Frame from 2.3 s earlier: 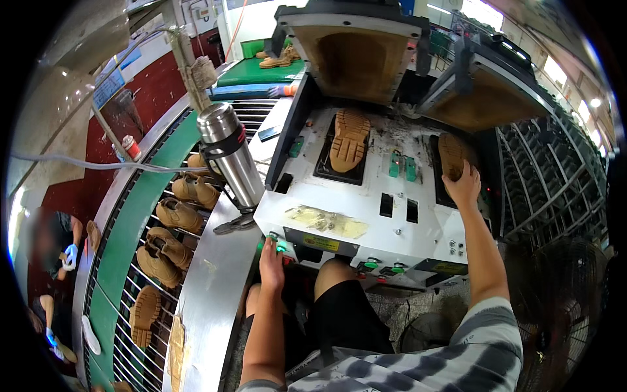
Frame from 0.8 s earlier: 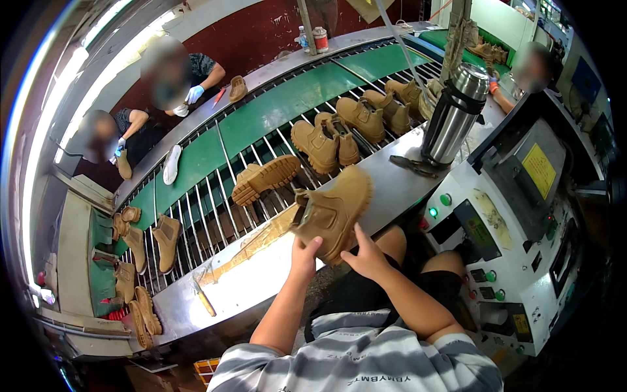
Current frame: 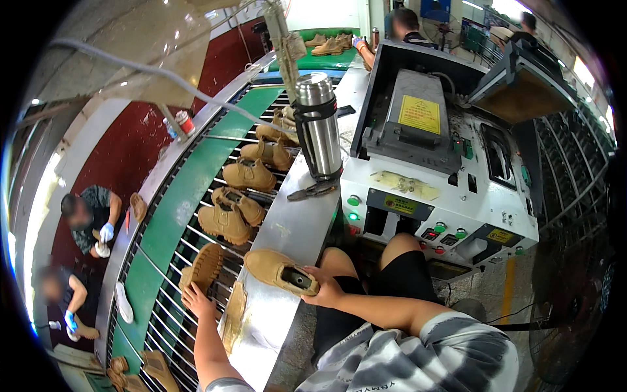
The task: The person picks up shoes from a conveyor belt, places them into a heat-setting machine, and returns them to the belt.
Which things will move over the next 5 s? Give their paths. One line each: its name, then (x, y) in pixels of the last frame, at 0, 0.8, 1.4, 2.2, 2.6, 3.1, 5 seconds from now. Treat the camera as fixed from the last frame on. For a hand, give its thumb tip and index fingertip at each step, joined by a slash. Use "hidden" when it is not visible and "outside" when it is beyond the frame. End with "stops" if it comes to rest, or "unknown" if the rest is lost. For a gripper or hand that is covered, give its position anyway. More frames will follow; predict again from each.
tan chelsea boot: (280, 272) (280, 270) (221, 258) (205, 258) (220, 245) stops
tan chelsea boot: (202, 269) (210, 282) (227, 319) (239, 323) (236, 317) (281, 294) (524, 150)
left hand: (211, 302)/(192, 284) (220, 304)/(208, 291) (248, 323)/(220, 314) (229, 344)/(219, 346) (218, 336)/(224, 333) (248, 312)/(250, 302) (351, 252)/(350, 252)
right hand: (303, 296)/(305, 269) (309, 290)/(309, 263) (239, 256)/(243, 244) (233, 269)/(236, 253) (250, 323)/(252, 306) (299, 291)/(281, 280) (526, 154)/(536, 140)

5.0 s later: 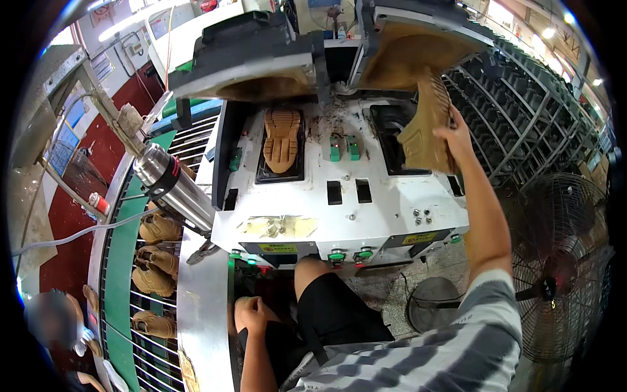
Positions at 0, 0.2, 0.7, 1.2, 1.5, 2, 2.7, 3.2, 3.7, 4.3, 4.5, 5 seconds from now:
tan chelsea boot: (281, 140) (281, 140) (281, 140) (281, 140) (281, 140) (281, 140) (297, 127) (318, 142) (204, 307) (156, 349) (155, 344) (159, 338)
tan chelsea boot: (428, 125) (409, 118) (397, 130) (399, 136) stops
tan chelsea boot: hidden hidden hidden outside outside outside outside outside outside outside outside (139, 390)
left hand: (258, 300)/(259, 299) (263, 296)/(264, 296) (265, 295)/(265, 295) (341, 278)/(341, 277) (367, 255)/(370, 255) (228, 295)/(234, 300) (225, 316)/(230, 321) (234, 314)/(231, 314) (196, 362)/(200, 338) (154, 355)/(153, 363) (161, 347)/(158, 357) (157, 382)/(147, 385)
right hand: (432, 130)/(444, 106) (407, 112)/(420, 94) (390, 129)/(407, 117) (458, 213)/(457, 217) (462, 236)/(459, 243) (297, 203)/(295, 203) (284, 116)/(297, 112) (304, 175)/(329, 150) (213, 343)/(204, 328) (234, 328)/(236, 326) (214, 342)/(213, 338) (217, 344)/(216, 344)

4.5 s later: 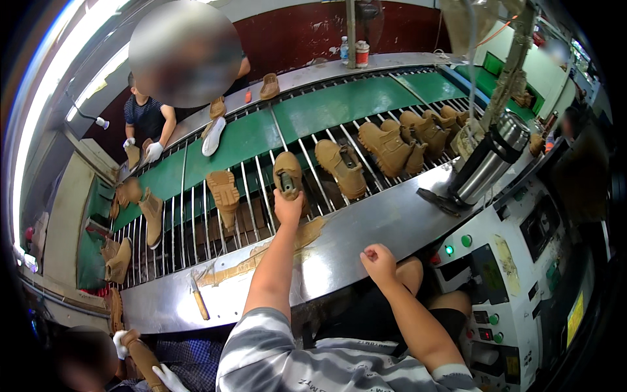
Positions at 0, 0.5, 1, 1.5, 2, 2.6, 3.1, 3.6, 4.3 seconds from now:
tan chelsea boot: (223, 196) (225, 182) (221, 220) (230, 261) (460, 272) (486, 282) (491, 290) (498, 291) (542, 254)
left hand: (302, 192)/(284, 191) (243, 196)/(229, 184) (215, 226)/(210, 215) (219, 292)/(232, 264) (391, 279)/(394, 281) (431, 279)/(436, 273) (437, 297)/(453, 282) (458, 304)/(465, 289) (448, 294)/(447, 294)
right hand: (364, 255)/(367, 253) (355, 255)/(357, 256) (353, 254)/(356, 255) (332, 256)/(335, 240) (470, 277)/(450, 257) (474, 298)/(493, 267) (474, 314)/(512, 276) (484, 320)/(521, 278) (547, 261)/(565, 248)

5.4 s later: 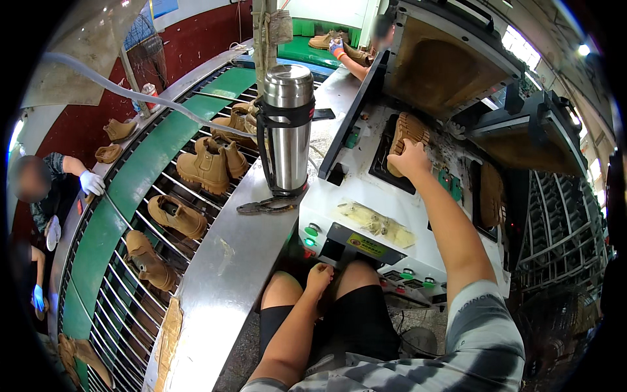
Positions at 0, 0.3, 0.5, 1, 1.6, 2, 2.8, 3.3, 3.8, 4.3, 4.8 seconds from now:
tan chelsea boot: (491, 195) (491, 195) (491, 195) (491, 195) (491, 195) (496, 190) (508, 196) (487, 237) (163, 326) (134, 292) (134, 281)
left hand: (331, 268)/(332, 268) (327, 269)/(329, 269) (327, 269)/(328, 270) (326, 271)/(328, 272) (325, 268)/(320, 261) (312, 247)/(302, 233) (302, 265)/(303, 261) (351, 291)/(357, 263) (174, 347)/(176, 326) (139, 284)/(135, 285) (147, 271)/(133, 273)
right hand: (391, 158)/(407, 141) (391, 158)/(404, 142) (391, 159)/(404, 142) (392, 157)/(403, 142) (398, 163)/(406, 139) (474, 211)/(484, 199) (497, 224)/(513, 213) (459, 262)/(470, 241) (365, 276)/(367, 260) (390, 320)/(395, 315) (385, 328)/(392, 326)

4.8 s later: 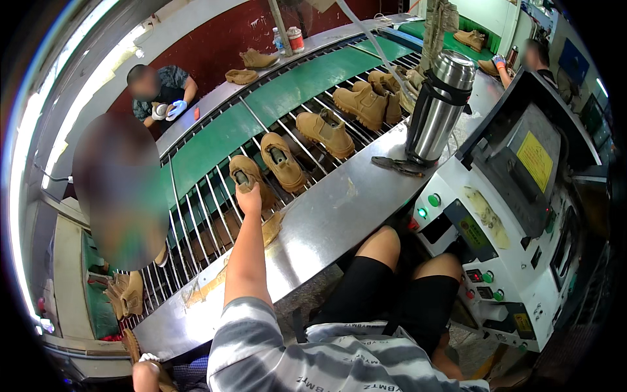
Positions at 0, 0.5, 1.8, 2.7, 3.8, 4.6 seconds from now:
tan chelsea boot: (250, 181) (261, 173) stops
left hand: (257, 182)/(241, 180) (289, 212)/(278, 207) (287, 199)/(284, 204) (290, 199)/(287, 202) (293, 198)/(288, 204) (295, 200)/(290, 202)
right hand: (435, 328)/(439, 330) (435, 324)/(439, 328) (442, 324)/(444, 328) (442, 321)/(443, 325) (442, 323)/(442, 326) (467, 270)/(468, 268)

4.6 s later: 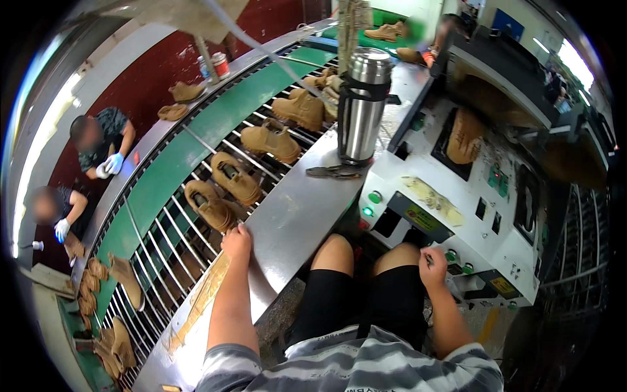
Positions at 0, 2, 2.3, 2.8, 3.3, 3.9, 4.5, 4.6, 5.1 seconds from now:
tan chelsea boot: (465, 136) (162, 230) (187, 219) (200, 216) stops
left hand: (242, 225)/(238, 229) (165, 237)/(163, 233) (204, 222)/(185, 224) (228, 248)/(212, 242) (244, 264)/(228, 259) (249, 262)/(232, 258) (247, 253)/(227, 251) (248, 253)/(225, 252) (261, 265)/(240, 266)
right hand: (426, 253)/(426, 252) (428, 257)/(428, 264) (431, 311)/(432, 314) (420, 311)/(422, 313) (409, 316)/(411, 317) (412, 241)/(411, 238) (388, 221)/(387, 215) (385, 222)/(384, 216) (390, 228)/(385, 220)

